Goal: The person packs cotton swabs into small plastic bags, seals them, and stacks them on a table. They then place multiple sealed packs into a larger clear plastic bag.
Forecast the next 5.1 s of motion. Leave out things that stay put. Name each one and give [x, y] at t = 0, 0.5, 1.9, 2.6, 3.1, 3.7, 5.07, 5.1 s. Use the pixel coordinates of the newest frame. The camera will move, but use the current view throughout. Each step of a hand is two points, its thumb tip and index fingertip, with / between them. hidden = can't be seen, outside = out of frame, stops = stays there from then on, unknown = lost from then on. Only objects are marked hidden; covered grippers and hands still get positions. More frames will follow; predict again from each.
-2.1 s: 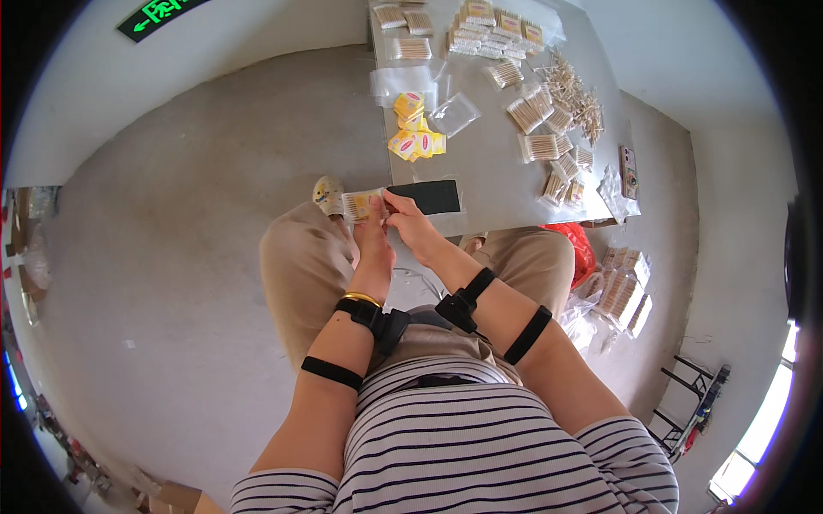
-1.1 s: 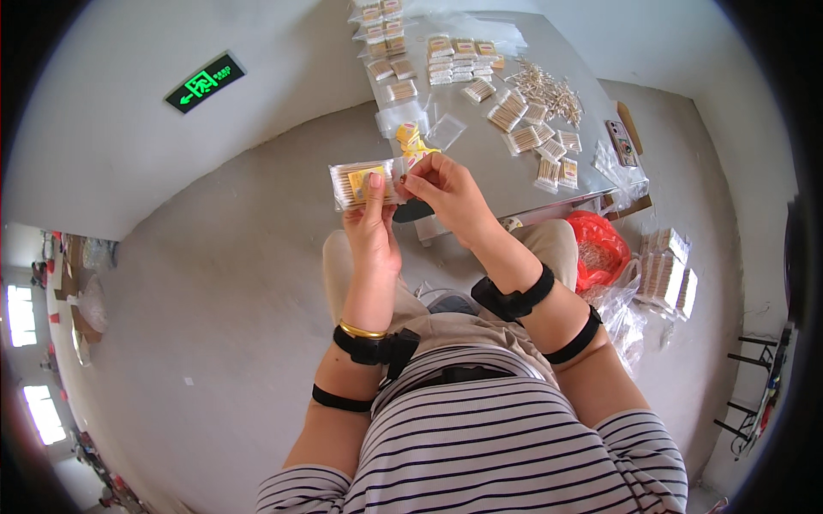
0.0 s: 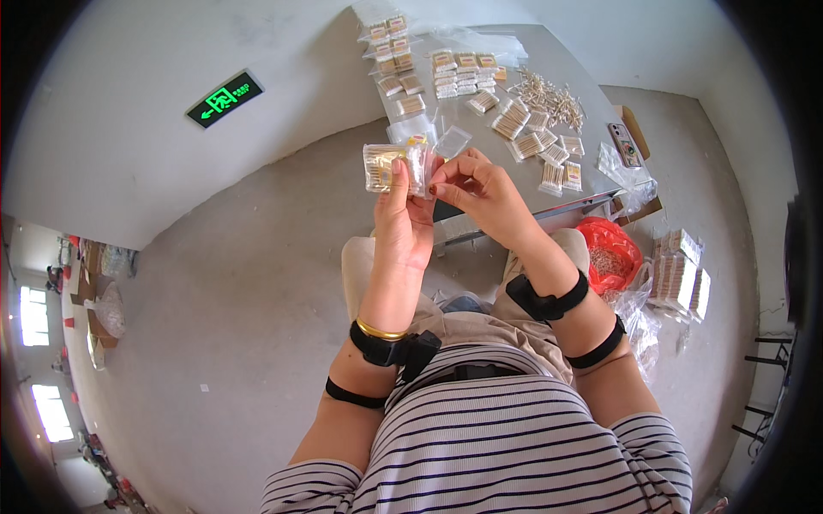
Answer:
small labeled bag of cotton swabs: [395, 168] [402, 165] [401, 149] [400, 156] [456, 189] [472, 187] [473, 220] [473, 221]
left hand: [393, 161]/[410, 150] [400, 163]/[418, 150] [388, 152]/[420, 137] [406, 155]/[419, 135] [456, 186]/[445, 166] [466, 192]/[459, 177] [469, 211]/[461, 213] [469, 211]/[460, 213]
right hand: [438, 191]/[434, 184] [438, 204]/[431, 193] [427, 191]/[432, 182] [447, 165]/[450, 165] [478, 173]/[476, 165] [493, 188]/[487, 176] [482, 213]/[487, 213] [482, 213]/[487, 214]

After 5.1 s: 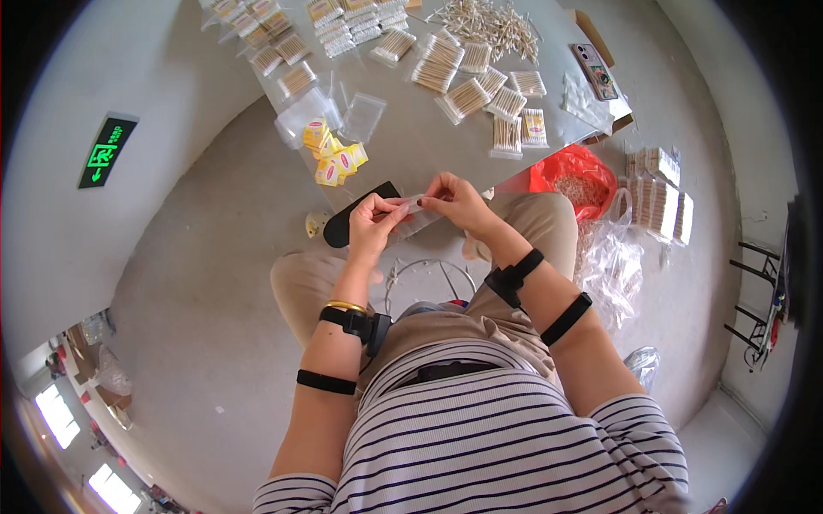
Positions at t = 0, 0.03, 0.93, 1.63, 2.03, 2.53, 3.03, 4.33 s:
small labeled bag of cotton swabs: [411, 216] [412, 217] [413, 215] [411, 209] [407, 211] [412, 227] [404, 220] [394, 260]
left hand: [404, 207]/[394, 211] [404, 207]/[394, 212] [403, 200]/[392, 207] [400, 199]/[392, 203] [406, 202]/[401, 195] [396, 217]/[401, 220] [402, 205]/[393, 210] [381, 249]/[406, 234]
right hand: [421, 202]/[427, 199] [421, 203]/[428, 200] [419, 202]/[420, 198] [420, 198]/[421, 197] [414, 192]/[414, 192] [430, 210]/[432, 210] [412, 203]/[418, 201] [438, 287]/[441, 279]

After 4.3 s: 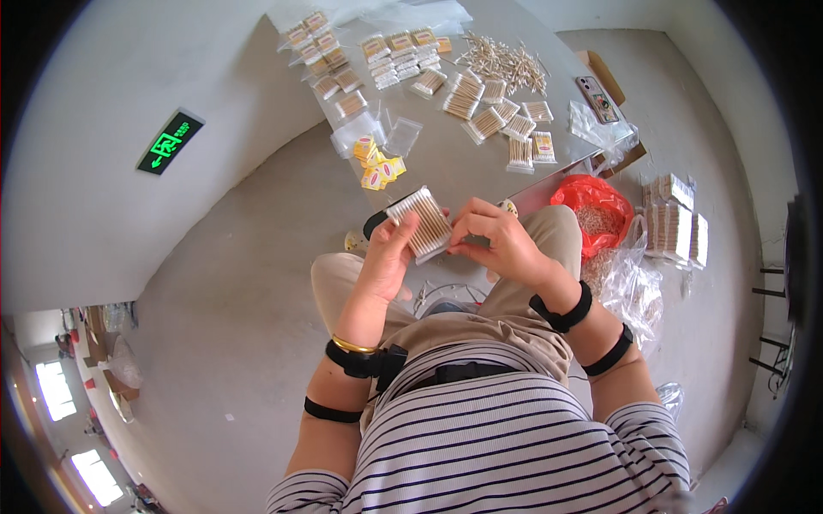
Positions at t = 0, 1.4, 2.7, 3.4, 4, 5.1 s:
small labeled bag of cotton swabs: [420, 224] [455, 294] [441, 291] [418, 298] [389, 247] [385, 236]
left hand: [411, 210]/[431, 209] [471, 308]/[467, 273] [456, 334]/[452, 258] [458, 295]/[464, 272] [408, 250]/[411, 215] [376, 227]/[394, 194]
right hand: [456, 251]/[458, 241] [453, 267]/[441, 268] [451, 267]/[442, 256] [440, 285]/[430, 276] [430, 272]/[422, 265] [416, 217]/[418, 217]

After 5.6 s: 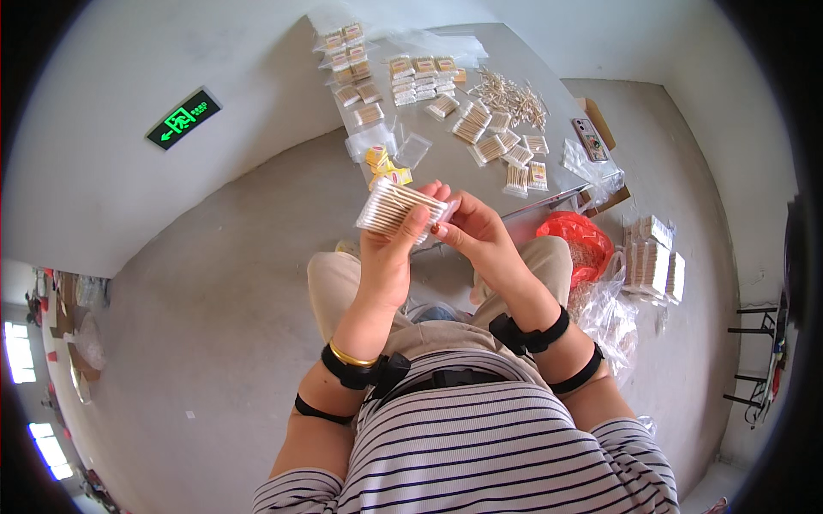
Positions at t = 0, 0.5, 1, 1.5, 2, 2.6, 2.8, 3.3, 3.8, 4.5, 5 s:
small labeled bag of cotton swabs: [400, 211] [428, 258] [409, 235] [438, 215] [430, 217] [434, 216] [448, 209] [455, 209] [425, 190] [404, 184] [424, 211]
left hand: [422, 210]/[427, 187] [459, 253]/[464, 231] [447, 239]/[452, 206] [426, 212]/[429, 207] [402, 192]/[421, 212] [411, 206]/[429, 216] [401, 224]/[411, 233] [414, 236]/[416, 241] [427, 215]/[417, 177] [417, 199]/[409, 182] [425, 226]/[417, 206]
right hand: [436, 229]/[436, 221] [456, 246]/[443, 232] [457, 231]/[446, 226] [460, 186]/[476, 205] [445, 190]/[457, 208] [444, 189]/[455, 201] [451, 192]/[461, 201] [453, 197]/[461, 203] [437, 167]/[431, 184] [424, 206]/[426, 192] [435, 222]/[434, 203]

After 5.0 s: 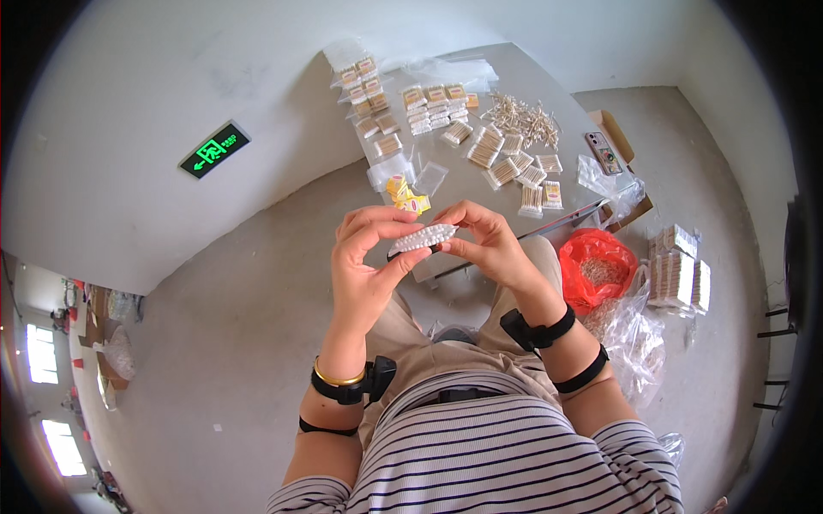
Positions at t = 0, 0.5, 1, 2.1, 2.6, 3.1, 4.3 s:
small labeled bag of cotton swabs: [424, 238] [429, 244] [405, 211] [403, 133] stops
large clear plastic bag: hidden hidden hidden [442, 81] [442, 81] [444, 79] [304, 187]
left hand: [425, 251]/[417, 233] [438, 267]/[425, 219] [404, 216]/[387, 203] [379, 133]/[369, 131] [468, 72]/[456, 86] [467, 69]/[449, 68] [261, 200]/[244, 164]
right hand: [438, 247]/[437, 230] [447, 251]/[441, 231] [429, 232]/[425, 230] [443, 184]/[439, 188] [439, 181]/[436, 185] [438, 176]/[434, 181] [420, 157]/[408, 160]

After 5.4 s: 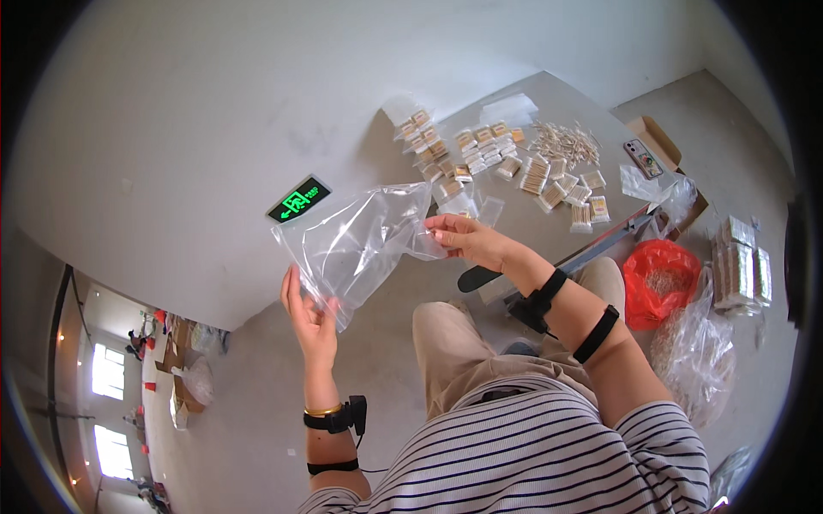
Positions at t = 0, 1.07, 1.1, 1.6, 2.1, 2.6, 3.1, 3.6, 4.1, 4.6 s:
large clear plastic bag: [356, 247] [363, 270] [362, 273] [386, 294] [355, 302] [362, 308] [370, 321] [378, 319] [370, 323] [359, 331]
sealed pack of cotton swabs: [450, 188] [450, 188] [450, 188] [450, 188] [450, 188] [450, 188] [456, 189] [481, 199] [505, 209] [528, 220]
left hand: [334, 298]/[293, 265] [319, 330]/[283, 291] [321, 333]/[286, 292] [330, 353]/[313, 308] [312, 341]/[298, 299] [338, 321]/[329, 286] [349, 329]/[343, 301] [366, 331]/[356, 302] [357, 336]/[343, 311] [344, 349]/[326, 323]
right hand: [434, 231]/[422, 227] [462, 239]/[453, 243] [463, 231]/[455, 237] [455, 248]/[458, 254] [485, 246]/[484, 253] [473, 205]/[477, 202] [463, 193]/[457, 182] [474, 189]/[470, 173] [483, 176]/[478, 173] [531, 213]/[530, 215]

